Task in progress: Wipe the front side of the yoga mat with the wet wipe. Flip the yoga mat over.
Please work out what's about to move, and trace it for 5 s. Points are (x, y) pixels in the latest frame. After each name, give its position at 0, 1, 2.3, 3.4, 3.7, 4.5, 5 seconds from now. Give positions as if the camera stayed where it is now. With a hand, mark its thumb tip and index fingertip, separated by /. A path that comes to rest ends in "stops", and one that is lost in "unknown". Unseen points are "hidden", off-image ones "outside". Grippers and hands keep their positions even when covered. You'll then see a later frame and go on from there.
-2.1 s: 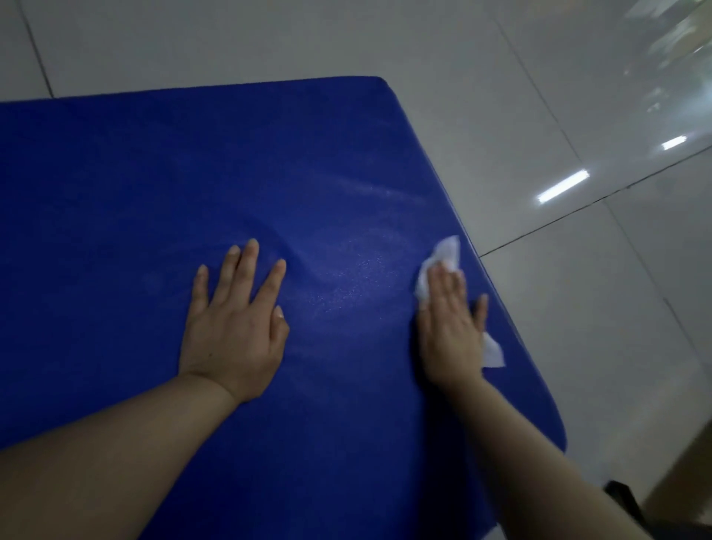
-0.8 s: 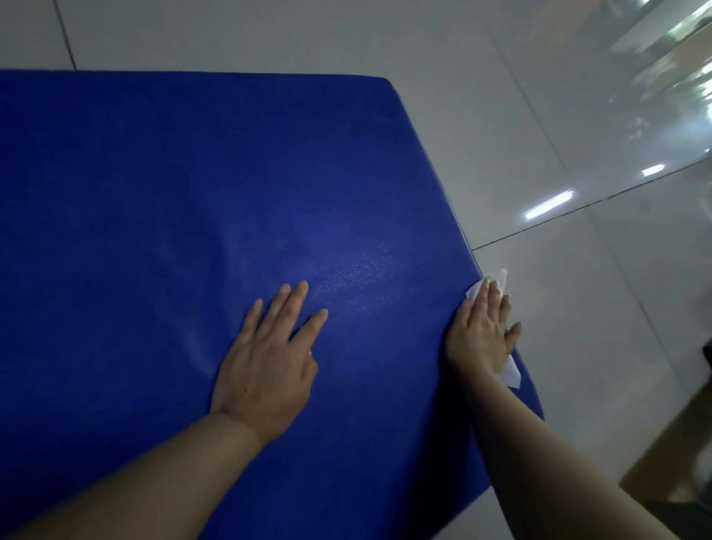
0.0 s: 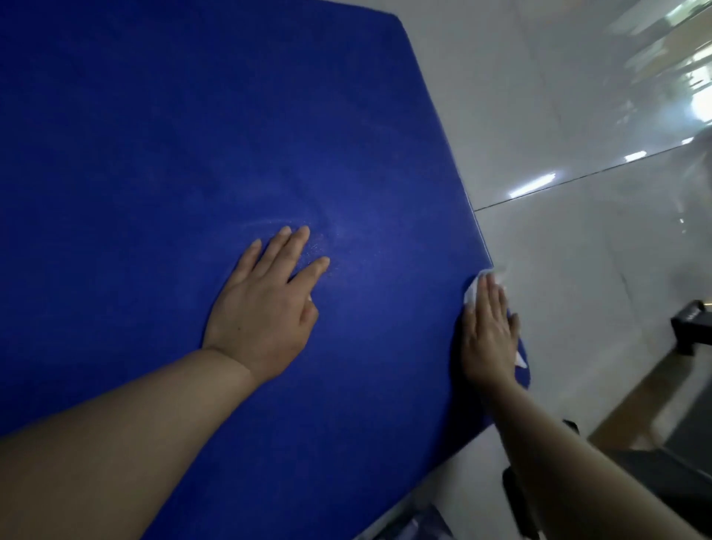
white wet wipe: (489, 312) (527, 340) (395, 413) outside hidden hidden hidden
left hand: (304, 291)/(311, 262) (307, 291)/(313, 257) (111, 484)/(145, 411) unknown
right hand: (468, 303)/(484, 274) (517, 349)/(528, 339) (367, 426)/(397, 396) outside unknown

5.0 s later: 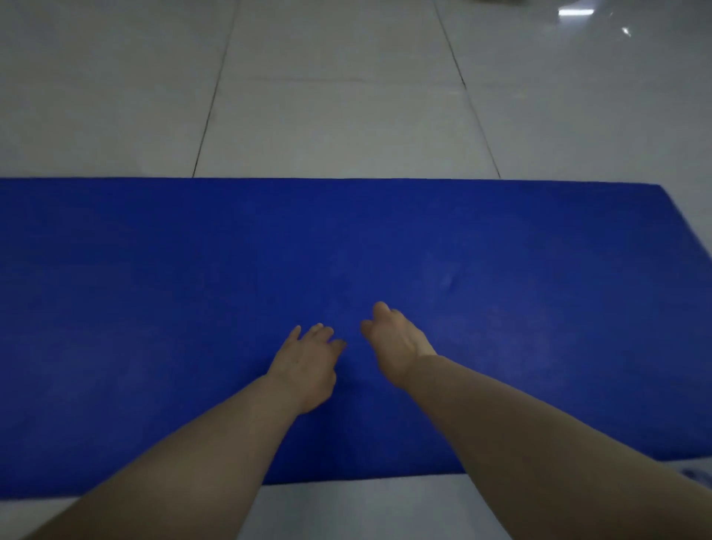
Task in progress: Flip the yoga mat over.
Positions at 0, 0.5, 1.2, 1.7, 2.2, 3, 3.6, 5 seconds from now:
blue yoga mat: (334, 317) (334, 317) (334, 317) (334, 317) (326, 314) (316, 315) (277, 275) hidden
white wet wipe: hidden hidden (390, 356) (392, 409) (384, 419) (425, 408) (474, 343) hidden
left hand: (325, 357)/(341, 327) (307, 357)/(313, 320) (299, 412)/(293, 360) (304, 465)/(298, 381) (286, 468)/(299, 398) (169, 501)/(227, 408) (151, 362)/(201, 303) unknown
right hand: (392, 348)/(375, 334) (366, 354)/(383, 342) (369, 367)/(381, 331) (351, 446)/(380, 384) (360, 484)/(370, 398) (435, 468)/(414, 403) (474, 368)/(446, 315) unknown

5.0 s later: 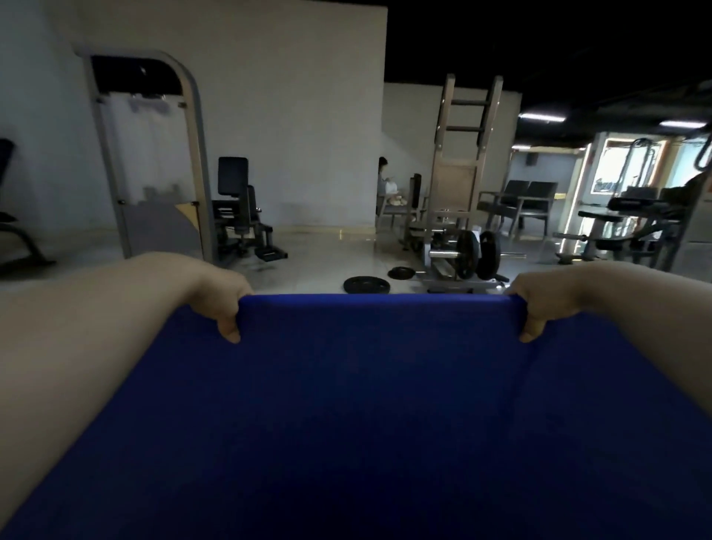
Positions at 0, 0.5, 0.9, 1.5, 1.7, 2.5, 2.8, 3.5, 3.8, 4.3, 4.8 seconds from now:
blue yoga mat: (367, 434) (352, 480) (325, 443) (319, 480) (324, 529) stops
left hand: (232, 339)/(253, 335) (261, 371)/(273, 360) (295, 367)/(289, 342) (302, 420)/(300, 388) (293, 462)/(284, 443) (292, 466)/(281, 450) (291, 468)/(279, 456) (288, 474)/(278, 456) (288, 473)/(279, 455) (289, 472)/(279, 454) (284, 480)/(281, 461)
right hand: (527, 342)/(506, 327) (466, 372)/(451, 363) (361, 328)/(380, 345) (379, 398)/(369, 379) (375, 455)/(374, 437) (379, 467)/(376, 452) (381, 473)/(377, 457) (374, 466)/(376, 452) (378, 466)/(377, 452) (380, 468)/(377, 454) (386, 480)/(376, 460)

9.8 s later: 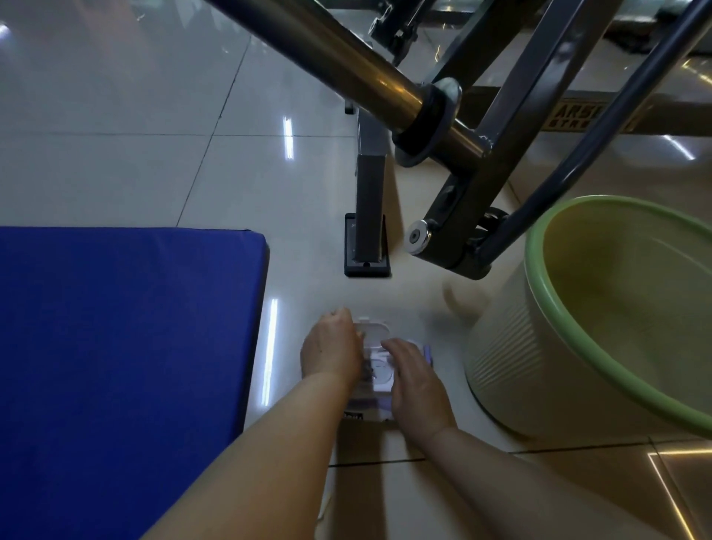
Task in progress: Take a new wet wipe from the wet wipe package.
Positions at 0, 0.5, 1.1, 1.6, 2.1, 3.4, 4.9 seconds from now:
purple wet wipe package: (374, 376) (368, 375) (362, 379) (361, 379) (362, 377) (366, 380) (339, 396)
white wet wipe: hidden hidden hidden hidden hidden (400, 325) (329, 340)
left hand: (362, 326)/(350, 320) (364, 349)/(351, 344) (341, 358)/(340, 346) (332, 355)/(347, 345) (339, 355)/(346, 348) (360, 392)/(360, 380) (281, 372)/(278, 310)
right hand: (382, 385)/(382, 346) (383, 373)/(376, 369) (358, 363)/(357, 360) (371, 409)/(369, 376) (361, 406)/(366, 385) (388, 302)/(415, 324) (344, 318)/(344, 303)

